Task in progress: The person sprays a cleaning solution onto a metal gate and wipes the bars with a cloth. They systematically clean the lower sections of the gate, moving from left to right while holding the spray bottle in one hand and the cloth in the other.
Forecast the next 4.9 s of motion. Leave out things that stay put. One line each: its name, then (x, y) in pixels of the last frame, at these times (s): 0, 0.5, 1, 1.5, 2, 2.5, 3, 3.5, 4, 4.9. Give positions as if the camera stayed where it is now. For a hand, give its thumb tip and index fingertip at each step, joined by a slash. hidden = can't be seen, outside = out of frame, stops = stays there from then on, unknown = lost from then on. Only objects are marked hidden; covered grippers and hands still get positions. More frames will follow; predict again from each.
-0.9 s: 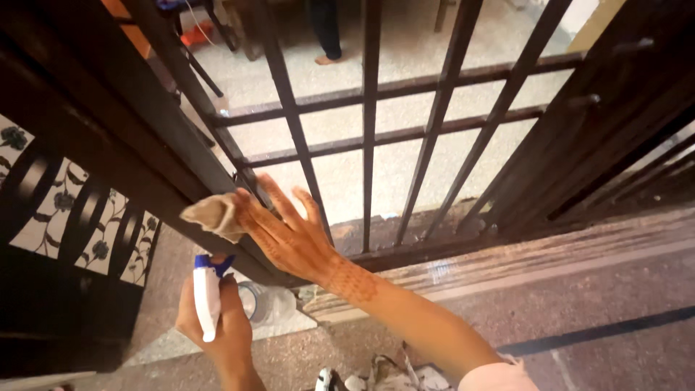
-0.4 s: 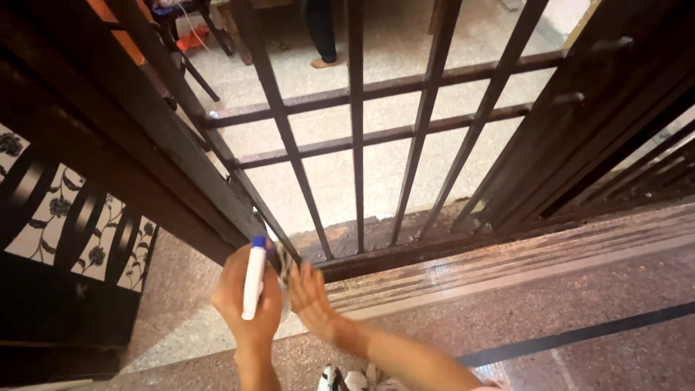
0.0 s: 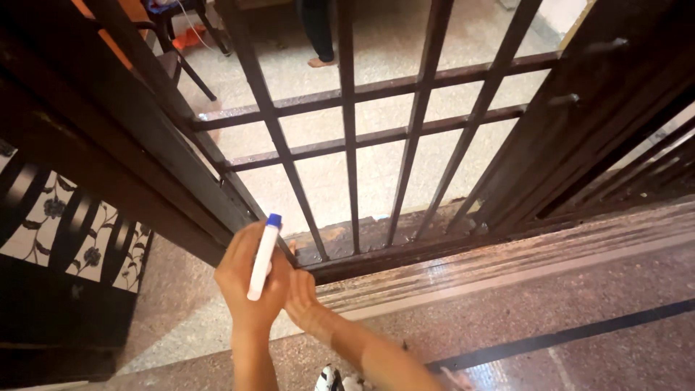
white spray bottle with blue nozzle: (267, 261) (274, 245) (285, 257) (266, 267) (279, 279) (260, 264) (266, 264) (270, 251) (268, 252) (338, 256)
beige cleaning cloth: (293, 258) (314, 297) (334, 269) (299, 274) (322, 274) (426, 226) (412, 227) (308, 246) (308, 267) (419, 236)
left hand: (268, 248)/(267, 223) (278, 235)/(275, 213) (292, 246)/(286, 223) (269, 258)/(263, 231) (280, 268)/(275, 238) (265, 255)/(258, 231) (276, 254)/(269, 231) (281, 249)/(277, 223) (274, 246)/(271, 218) (336, 251)/(333, 225)
right hand: (271, 280)/(272, 271) (339, 308)/(329, 282) (334, 296)/(320, 274) (308, 291)/(295, 262) (305, 283)/(291, 264) (414, 243)/(412, 221) (406, 233)/(417, 215) (299, 278)/(292, 259) (303, 278)/(291, 266) (408, 249)/(401, 236)

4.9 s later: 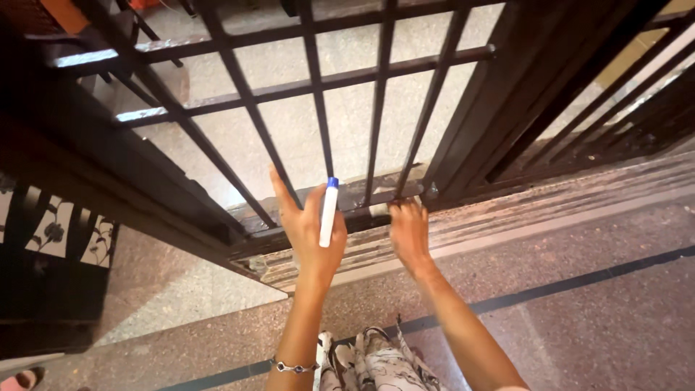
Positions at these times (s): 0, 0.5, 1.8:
white spray bottle with blue nozzle: (328, 215) (313, 211) (303, 223)
beige cleaning cloth: (406, 203) (426, 192) (423, 189)
left hand: (327, 210)/(324, 184) (315, 207)/(312, 183) (308, 220)/(306, 196)
right hand: (396, 215)/(389, 203) (418, 209)/(422, 186) (419, 220)/(417, 185)

